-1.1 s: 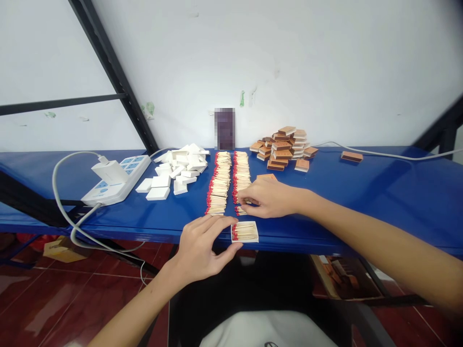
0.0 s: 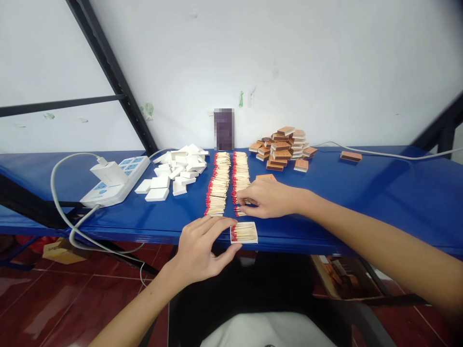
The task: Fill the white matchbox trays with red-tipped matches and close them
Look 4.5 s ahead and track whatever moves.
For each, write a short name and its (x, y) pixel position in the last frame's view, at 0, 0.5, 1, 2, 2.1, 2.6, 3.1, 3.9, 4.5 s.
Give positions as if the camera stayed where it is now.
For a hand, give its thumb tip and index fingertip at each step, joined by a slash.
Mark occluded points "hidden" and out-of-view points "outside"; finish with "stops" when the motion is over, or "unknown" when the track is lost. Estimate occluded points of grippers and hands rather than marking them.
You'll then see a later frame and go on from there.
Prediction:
right hand: (243, 210)/(250, 210) (244, 209)/(250, 209) (244, 210)/(250, 208) (244, 206)/(251, 208) (244, 205)/(251, 208) (244, 207)/(248, 209) (249, 203)/(250, 204) (249, 200)/(249, 201) (250, 204)/(250, 206)

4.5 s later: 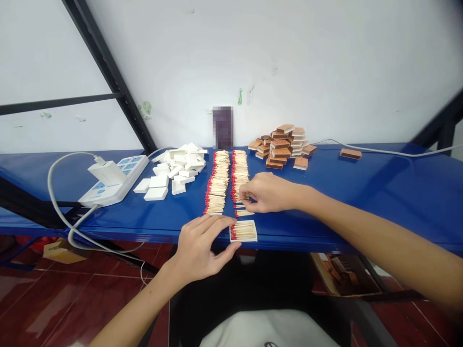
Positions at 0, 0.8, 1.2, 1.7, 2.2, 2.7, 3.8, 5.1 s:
right hand: (249, 203)/(249, 205) (249, 204)/(250, 206) (247, 207)/(246, 210) (252, 203)/(256, 207) (256, 223)/(241, 218) (258, 223)/(241, 218) (256, 226)/(242, 215) (251, 217)/(241, 212)

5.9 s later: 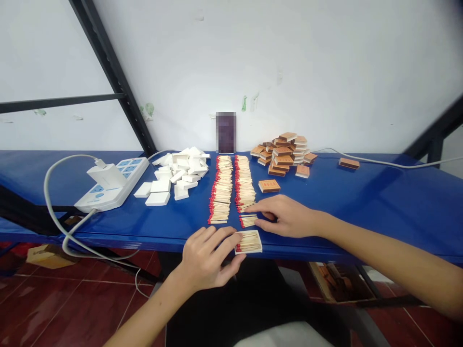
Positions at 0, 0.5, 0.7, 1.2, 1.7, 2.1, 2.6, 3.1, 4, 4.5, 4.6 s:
bunch of red-tipped matches: (249, 221) (250, 221) (249, 221) (249, 221) (249, 221) (248, 220) (249, 218) (248, 218) (246, 235) stops
left hand: (240, 252)/(240, 238) (240, 251)/(240, 238) (240, 250)/(241, 237) (240, 252)/(240, 237) (238, 251)/(230, 250) (237, 251)/(232, 248) (240, 250)/(233, 243) (241, 250)/(230, 248) (241, 250)/(237, 238) stops
right hand: (255, 222)/(244, 214) (253, 220)/(247, 219) (255, 218)/(247, 217) (257, 226)/(248, 215) (256, 228)/(256, 218) (253, 225)/(253, 220) (255, 224)/(261, 220) (254, 222)/(259, 218) (253, 235)/(257, 237) stops

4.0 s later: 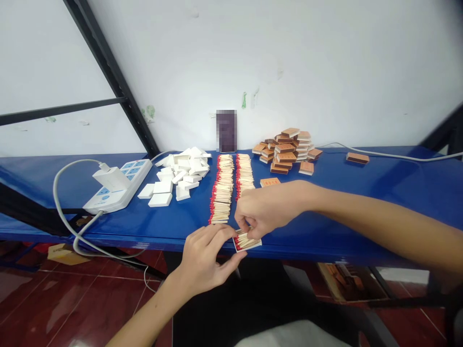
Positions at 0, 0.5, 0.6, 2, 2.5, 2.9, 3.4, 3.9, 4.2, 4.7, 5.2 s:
right hand: (254, 235)/(257, 237) (253, 235)/(258, 238) (253, 233)/(256, 238) (257, 198)/(262, 203) (257, 210)/(248, 209) (256, 210)/(251, 210) (253, 210)/(251, 213) (252, 214)/(252, 215) (252, 215)/(252, 216) (253, 217)/(244, 218) (255, 208)/(251, 212)

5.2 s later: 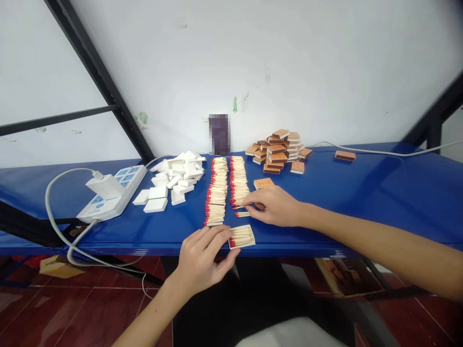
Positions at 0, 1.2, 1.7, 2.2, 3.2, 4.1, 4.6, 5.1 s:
small bunch of red-tipped matches: (244, 214) (244, 212) (244, 213) (244, 216) (253, 216) (242, 234) hidden hidden
left hand: (235, 246)/(234, 235) (234, 246)/(229, 241) (204, 233)/(213, 238) (206, 242)/(210, 255) (211, 241)/(216, 251) (232, 246)/(232, 225) stops
right hand: (249, 208)/(246, 213) (247, 210)/(246, 212) (248, 216)/(245, 216) (247, 217)/(244, 219) (257, 222)/(262, 219) (249, 240)/(249, 240) (257, 221)/(256, 219) (259, 213)/(262, 216)

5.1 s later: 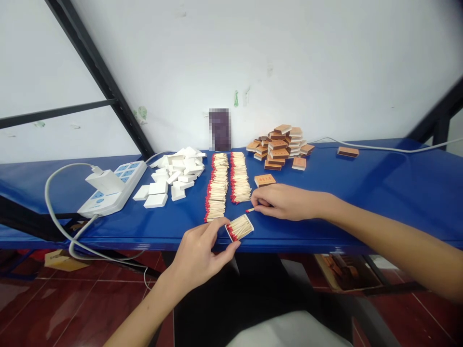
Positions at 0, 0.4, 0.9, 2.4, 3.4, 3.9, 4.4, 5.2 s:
orange matchbox sleeve: (265, 179) (265, 179) (265, 179) (265, 179) (264, 180) (264, 180) (263, 220) (253, 217)
single red-tipped match: (254, 209) (250, 212) (254, 208) (242, 226) hidden hidden hidden hidden
left hand: (235, 240)/(230, 223) (235, 239)/(231, 224) (235, 241)/(233, 225) (234, 239)/(234, 221) (234, 242)/(238, 233) (232, 240)/(235, 225) (232, 238)/(226, 225) (228, 241)/(226, 227)
right hand: (260, 209)/(262, 212) (256, 213)/(258, 215) (259, 210)/(261, 212) (251, 221)/(247, 222) (256, 198)/(250, 199) (266, 192)/(263, 187) (264, 229)/(254, 221) (252, 233)/(246, 217)

